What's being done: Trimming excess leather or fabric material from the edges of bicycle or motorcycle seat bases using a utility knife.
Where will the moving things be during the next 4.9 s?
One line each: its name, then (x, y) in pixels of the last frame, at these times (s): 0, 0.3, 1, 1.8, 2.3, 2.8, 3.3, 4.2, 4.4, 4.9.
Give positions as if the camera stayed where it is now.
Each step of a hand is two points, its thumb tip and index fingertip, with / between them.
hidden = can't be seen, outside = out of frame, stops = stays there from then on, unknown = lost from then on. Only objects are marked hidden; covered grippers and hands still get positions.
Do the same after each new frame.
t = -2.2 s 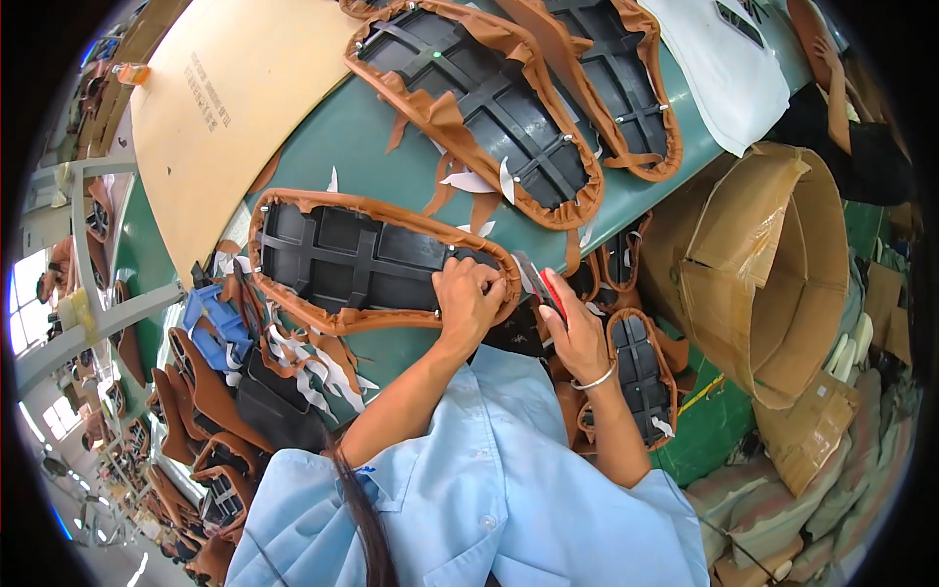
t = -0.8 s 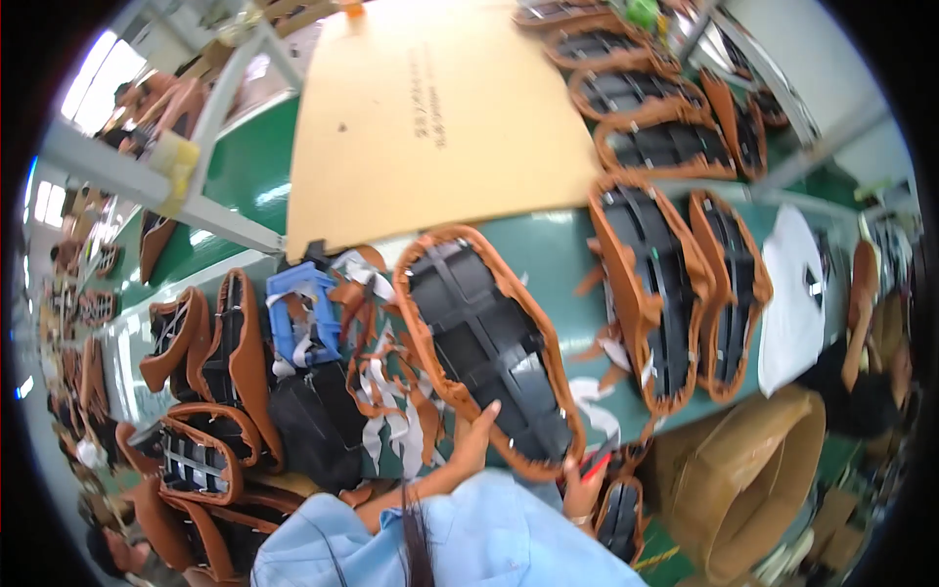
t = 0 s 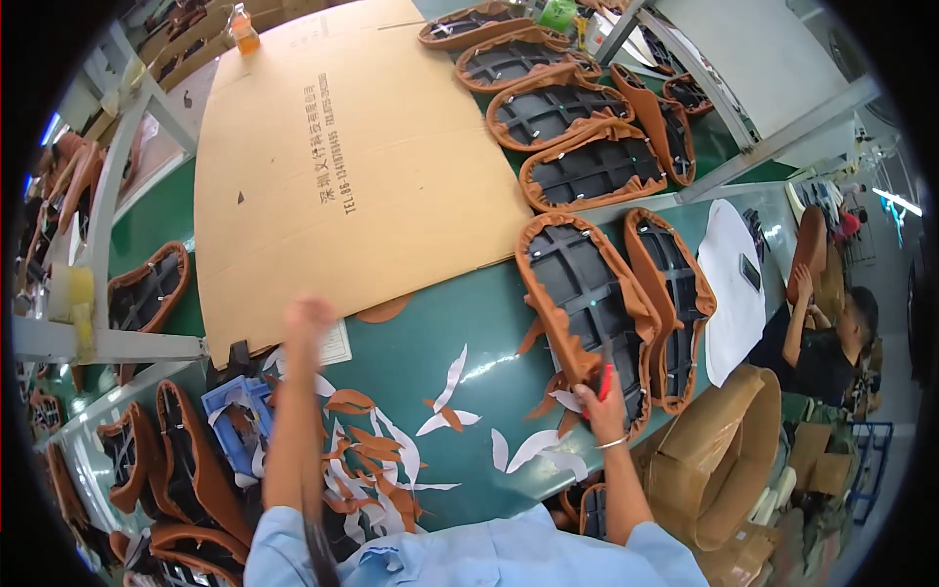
red utility knife: (603, 382) (553, 403) (625, 444) (525, 441) (490, 430) (523, 461) (551, 487) (568, 490) (591, 481) (584, 443)
brown leather seat base: (587, 316) (555, 358) (479, 448) (469, 456) (472, 454) (457, 501) (460, 479) (465, 472) (487, 484) (503, 449)
brown leather strip: hidden hidden hidden hidden hidden (487, 491) outside hidden hidden hidden
left hand: (307, 295)/(319, 301) (532, 336)/(508, 314) (547, 452)/(551, 446) (459, 415)/(468, 425) (459, 419)/(464, 422) (455, 460)/(463, 458) outside (461, 506)/(469, 476) (492, 449)/(504, 425) (466, 467)/(440, 461)
right hand: (581, 386)/(594, 374) (525, 423)/(541, 393) (611, 452)/(612, 441) (533, 445)/(529, 418) (508, 435)/(477, 418) (551, 485)/(530, 457) (563, 493)/(553, 478) (547, 508)/(569, 481) (570, 494)/(588, 469) (575, 457)/(577, 439)

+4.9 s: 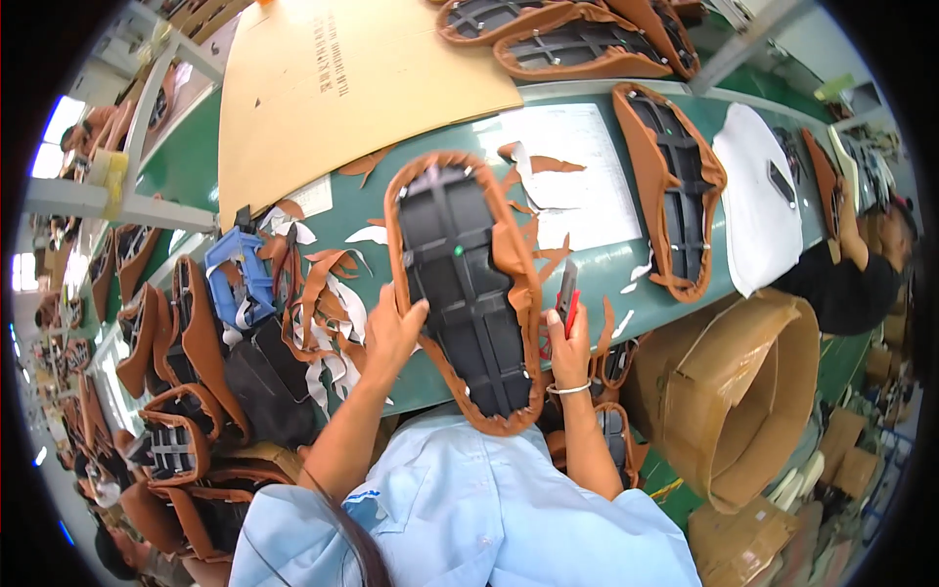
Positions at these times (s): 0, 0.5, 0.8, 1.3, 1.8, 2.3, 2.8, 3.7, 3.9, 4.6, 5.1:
red utility knife: (566, 301) (555, 301) (526, 272) (516, 281) (526, 337) (532, 377) (571, 293) (556, 315) (561, 330) (556, 349) (499, 375)
brown leather seat base: (467, 291) (461, 287) (452, 282) (446, 276) (431, 277) (443, 292) (429, 296) stops
left hand: (423, 306)/(400, 299) (513, 271)/(497, 282) (500, 260)/(497, 273) (487, 266)/(486, 278) (530, 334)/(524, 327) (404, 289)/(386, 275) (511, 339)/(512, 337) (539, 314)/(534, 320) (536, 311)/(530, 319) (534, 330)/(529, 325) (546, 260)/(544, 270)
right hand: (552, 315)/(559, 298) (539, 314)/(550, 294) (531, 297)/(530, 250) (535, 315)/(524, 270) (530, 358)/(535, 325) (510, 399)/(541, 361) (545, 310)/(573, 280) (571, 337)/(565, 303) (569, 353)/(565, 320) (553, 364)/(569, 328) (483, 394)/(525, 370)

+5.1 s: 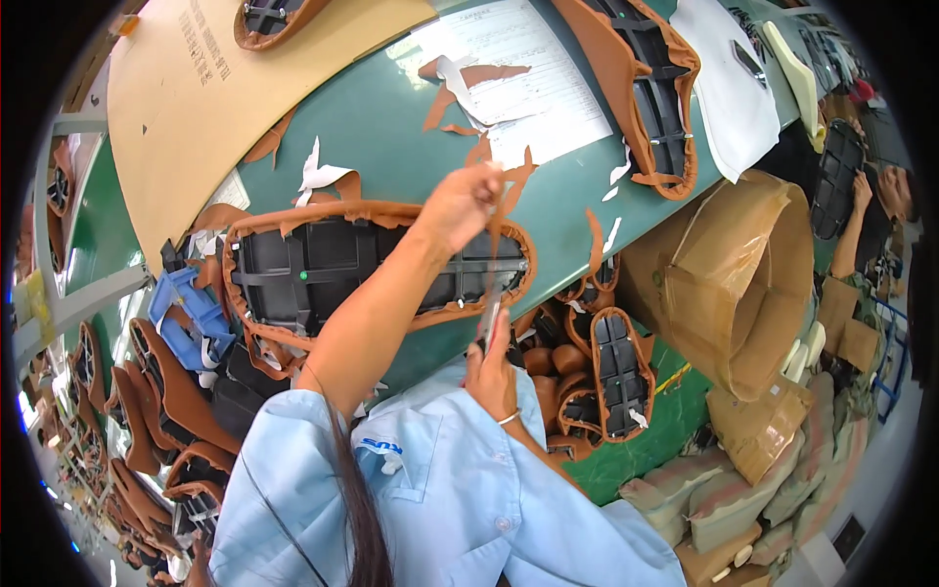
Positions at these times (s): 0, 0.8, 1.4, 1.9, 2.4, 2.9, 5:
red utility knife: (489, 326) (587, 146) (55, 240) (389, 132) (527, 206) (512, 247) (542, 304)
brown leather seat base: (379, 270) (282, 160) (98, 247) stops
brown leather seat base: (279, 18) (279, 18) (279, 18) outside (324, 54) (408, 268) (388, 287)
left hand: (511, 188)/(512, 201) (228, 178)/(225, 161) (125, 231)/(129, 232) (283, 11)/(260, 9) (326, 179)/(293, 166) (385, 321)/(406, 322) (389, 531)/(389, 520)
right hand: (477, 351)/(516, 313) (567, 136)/(575, 122) unknown

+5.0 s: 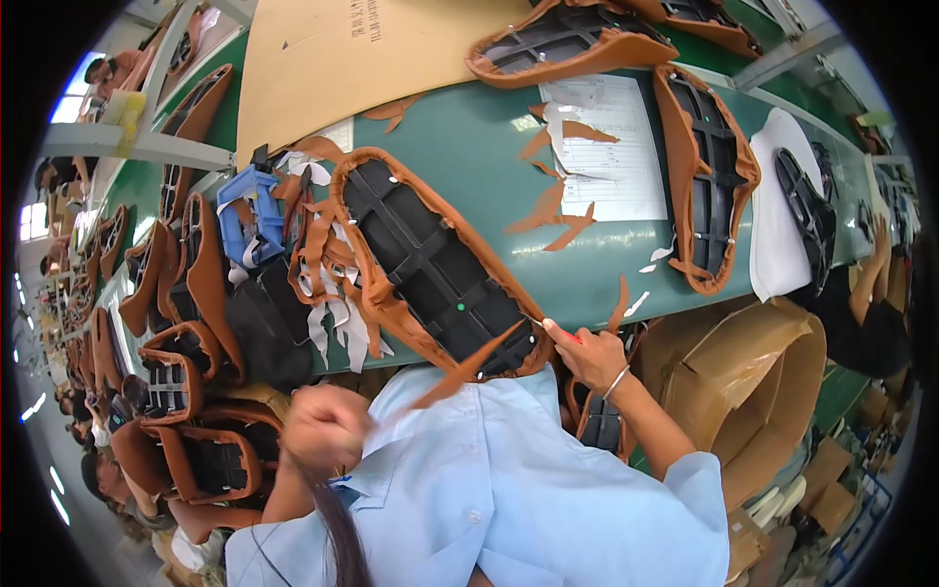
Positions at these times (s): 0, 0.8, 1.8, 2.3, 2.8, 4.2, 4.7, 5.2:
red utility knife: (558, 335) (662, 310) (494, 220) (475, 214) (506, 246) (564, 315) (546, 284) (487, 154)
brown leather seat base: (437, 267) (511, 234) (408, 244) (415, 247) (408, 250) (431, 265) (393, 197) (238, 97)
left hand: (346, 447)/(351, 437) (447, 215)/(432, 188) (479, 221)/(484, 237) (472, 228)/(481, 243) (456, 243)/(458, 256) (410, 371)/(399, 380) (362, 237)/(357, 221) (251, 113)/(263, 119)
right hand: (564, 349)/(547, 323) (646, 309)/(650, 298) (518, 252)/(498, 211) (509, 241)/(479, 199) (533, 285)/(510, 239) (550, 332)/(559, 297) (516, 309)/(539, 280) (465, 162)/(484, 148)

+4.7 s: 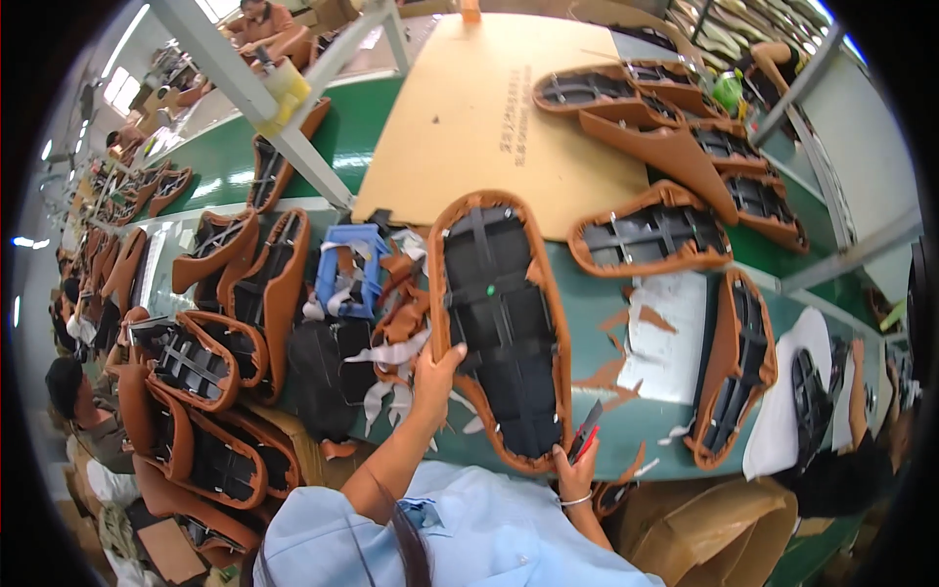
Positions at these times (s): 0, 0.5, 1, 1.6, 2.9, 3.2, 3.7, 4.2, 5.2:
red utility knife: (584, 434) (577, 317) (604, 293) (526, 479) (570, 361) (583, 388) (573, 443) (564, 479) (611, 443)
brown leather seat base: (502, 330) (382, 148) (350, 148) stops
brown leather seat base: (648, 235) (648, 235) (645, 247) (593, 382) (532, 384) (529, 380) (516, 384) (509, 395) (531, 377)
brown leather strip: hidden hidden hidden hidden hidden (568, 380) (560, 429) (516, 505) hidden
left hand: (461, 349)/(455, 330) (389, 173)/(392, 182) (452, 228)/(459, 232) (575, 335)/(583, 317) (560, 369)/(561, 379) (561, 364)/(563, 372) (571, 408)/(575, 421) (453, 520)/(449, 518) (578, 429)/(571, 427)
right hand: (554, 447)/(579, 429) (559, 317)/(575, 309) (586, 292)/(596, 285) (515, 491)/(525, 474) (582, 376)/(574, 353) (590, 403)/(587, 380) (573, 457)/(580, 429) (558, 490)/(563, 466) (601, 455)/(625, 438)

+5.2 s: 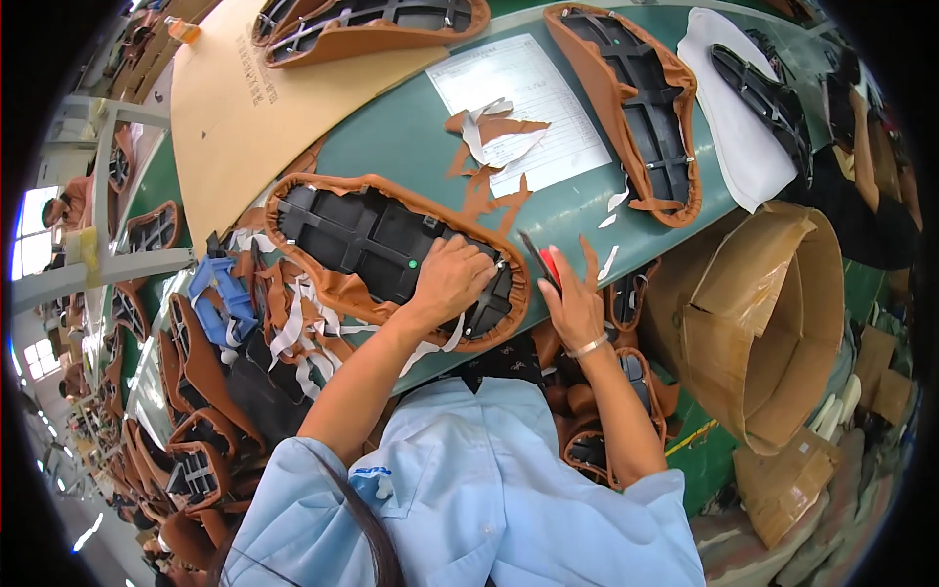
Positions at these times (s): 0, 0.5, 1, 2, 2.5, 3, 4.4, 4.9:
red utility knife: (544, 263) (544, 307) (559, 329) (530, 287) (518, 351) (531, 334) (439, 240) (420, 231)
brown leather seat base: (396, 258) (396, 256) (395, 253) (403, 257) (402, 257) (395, 258) (373, 262) (367, 263)
left hand: (490, 273)/(480, 276) (493, 254)/(486, 262) (514, 349)/(499, 351) (519, 298)/(505, 304) (507, 289)/(489, 309) (417, 223)/(417, 192) (434, 232)/(447, 247) (427, 238)/(434, 253)
right hand: (543, 283)/(556, 247) (551, 333)/(537, 286) (544, 345)/(572, 312) (548, 319)/(550, 283) (506, 364)/(530, 340) (519, 331)/(523, 324) (468, 267)/(439, 223) (454, 257)/(421, 219)

